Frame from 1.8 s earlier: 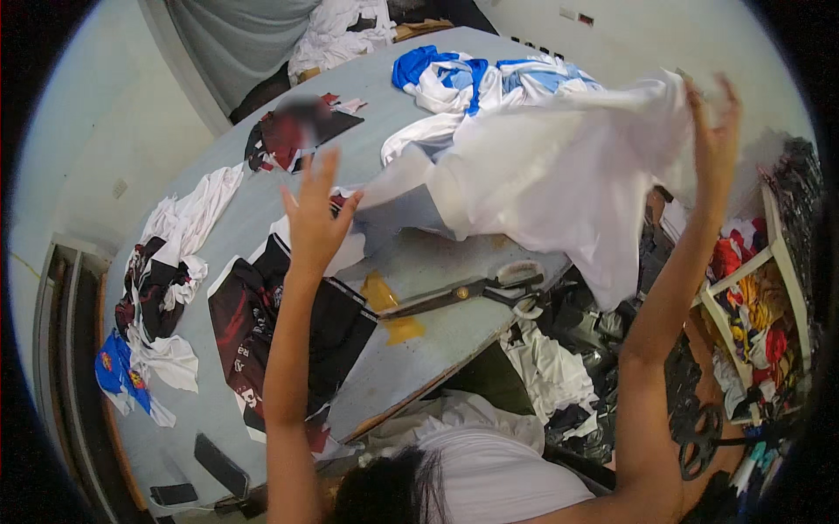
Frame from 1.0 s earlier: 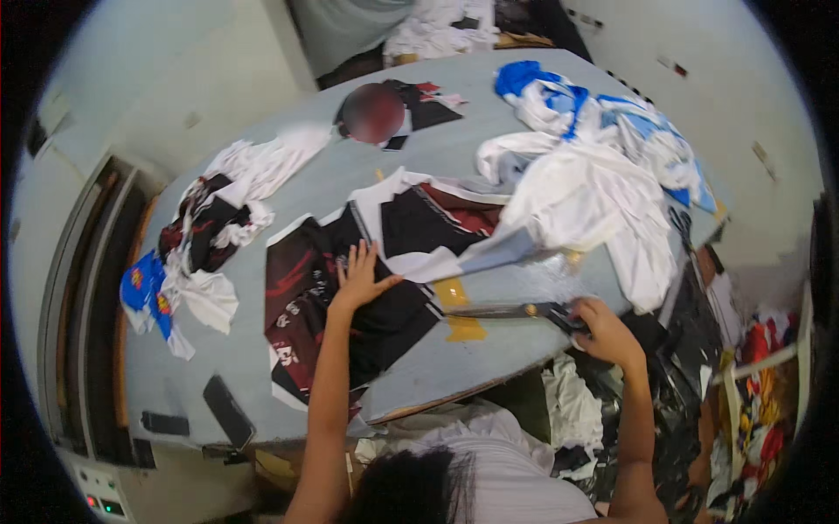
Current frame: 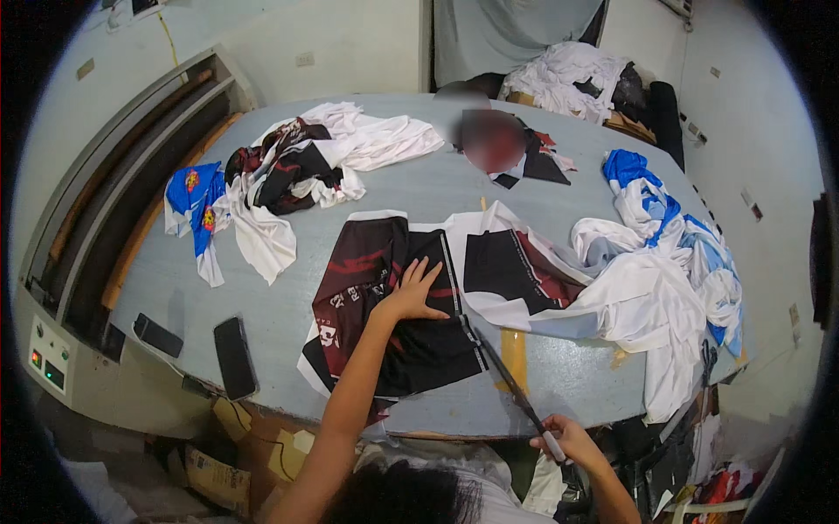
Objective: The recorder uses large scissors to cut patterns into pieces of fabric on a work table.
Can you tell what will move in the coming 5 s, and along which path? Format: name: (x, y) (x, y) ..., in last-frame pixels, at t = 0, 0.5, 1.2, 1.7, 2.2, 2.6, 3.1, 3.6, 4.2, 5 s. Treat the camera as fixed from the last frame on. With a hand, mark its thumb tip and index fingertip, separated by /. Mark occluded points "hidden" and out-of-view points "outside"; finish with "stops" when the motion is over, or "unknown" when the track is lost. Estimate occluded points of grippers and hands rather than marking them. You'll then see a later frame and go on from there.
large black tailor scissors: (520, 398) (501, 390) (503, 389) (497, 383) (488, 376) (487, 375) (482, 374) (485, 380) (481, 356) (474, 344)
left hand: (444, 323)/(440, 264) (442, 268)/(444, 259) (446, 274)/(437, 252) (446, 296)/(437, 259) (449, 300)/(438, 260) (449, 301)/(439, 259) (466, 296)/(462, 274) (458, 315)/(449, 274) (451, 313)/(440, 270) unknown
right hand: (531, 440)/(541, 432) (507, 423)/(506, 433) (507, 414)/(503, 417) (490, 410)/(492, 413) (482, 400)/(486, 411) (487, 401)/(486, 410) (486, 407)/(478, 407) (489, 420)/(483, 421) (481, 379)/(483, 390) (480, 373)/(485, 382)

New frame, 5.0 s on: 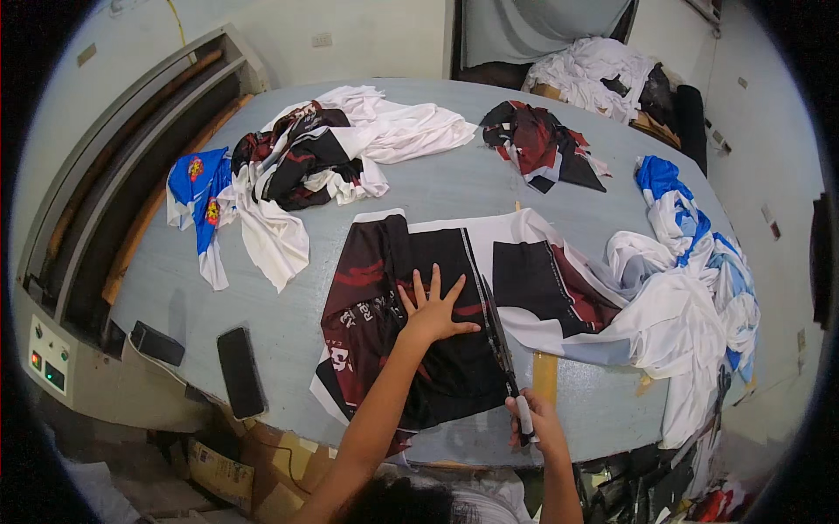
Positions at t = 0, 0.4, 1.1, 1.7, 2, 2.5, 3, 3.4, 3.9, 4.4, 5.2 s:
large black tailor scissors: (509, 375) (509, 375) (503, 359) (500, 352) (502, 348) (501, 342) (496, 330) (494, 331) (493, 314) (492, 303) (500, 309)
right hand: (509, 400)/(512, 408) (506, 405)/(514, 412) (503, 384)/(508, 395) (495, 370)/(500, 384) (498, 366)/(504, 381) (497, 358)/(501, 374) (495, 344)/(497, 365) (492, 348)/(496, 366) (490, 331)/(494, 350) (487, 313)/(488, 334) (519, 323)/(514, 344)

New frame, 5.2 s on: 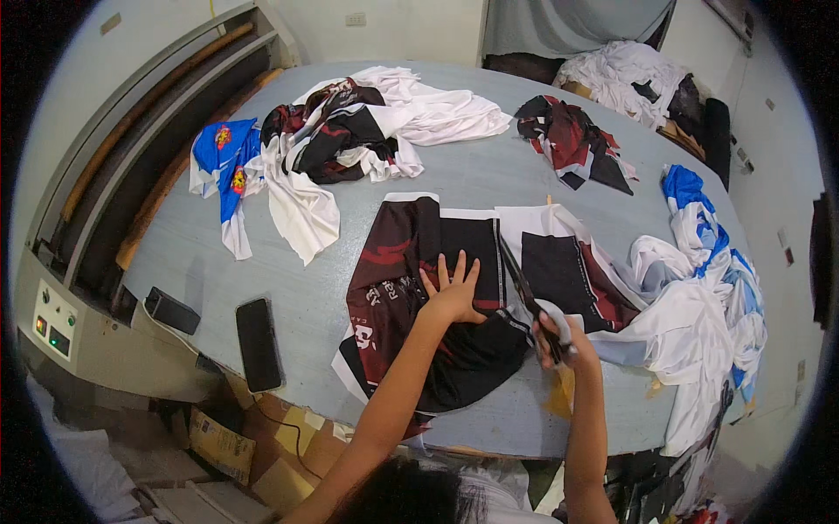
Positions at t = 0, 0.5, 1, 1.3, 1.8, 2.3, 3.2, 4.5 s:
large black tailor scissors: (528, 299) (640, 392) (678, 412) (665, 395) (670, 407) (646, 387) (636, 398) (587, 440)
black and red printed jersey panel: (422, 309) (431, 303) (431, 303) (433, 303) (522, 345) (498, 336) (488, 297) (489, 290)
white fabric sheet with black and red print: (653, 317) (675, 321) (680, 339) stops
left hand: (486, 325)/(475, 263) (555, 275)/(532, 248) (599, 279)/(595, 265) (516, 238)/(486, 213) (555, 367)/(567, 335) (410, 225)/(403, 217) (523, 375)/(542, 339) (567, 375)/(579, 344)
right hand: (545, 314)/(538, 335) (646, 434)/(630, 439) (663, 462)/(653, 460) (658, 444)/(645, 446) (659, 454)/(648, 452) (650, 430)/(633, 434) (637, 437)/(623, 440) (589, 480)/(571, 482)

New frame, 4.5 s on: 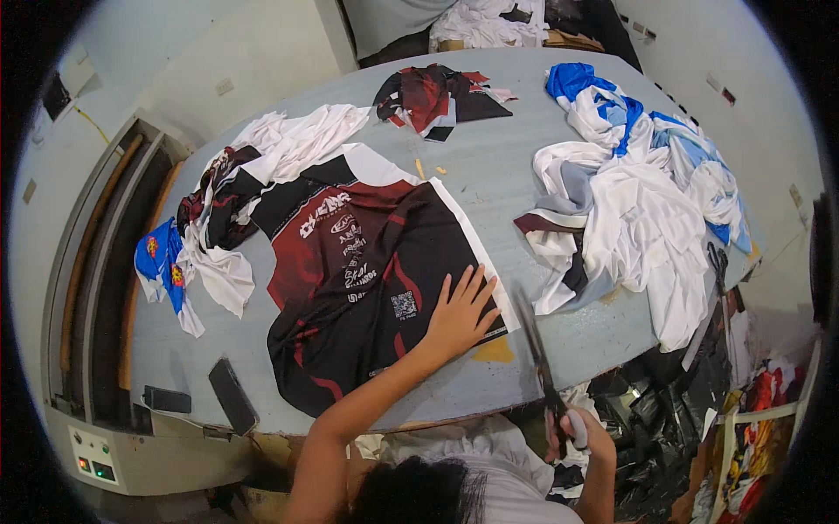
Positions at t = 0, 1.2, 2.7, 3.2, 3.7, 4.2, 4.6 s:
large black tailor scissors: (544, 375) (530, 401) (525, 396) (522, 390) (519, 386) (511, 383) (508, 375)
left hand: (498, 317)/(496, 281) (475, 315)/(468, 274) unknown
right hand: (563, 417)/(551, 423) (540, 450)/(542, 456) (517, 443)/(535, 449) (513, 433)/(532, 442) (510, 425)/(532, 438) (499, 421)/(521, 435) (494, 408)/(517, 426)

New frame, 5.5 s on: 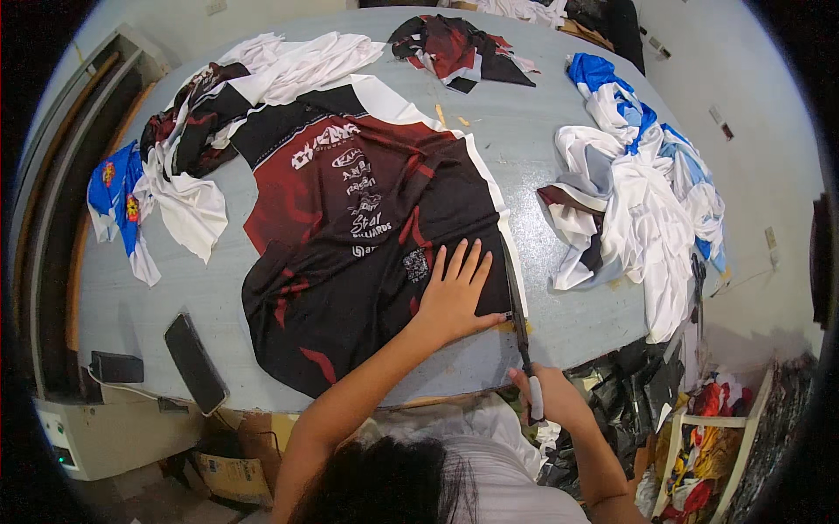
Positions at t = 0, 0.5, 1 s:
black and red printed jersey panel: (368, 228) (376, 237) (376, 245)
left hand: (499, 317)/(487, 254) (499, 289)/(495, 235) (501, 309)/(489, 248)
right hand: (511, 372)/(526, 390) (530, 394)/(541, 408) (518, 388)/(529, 404)

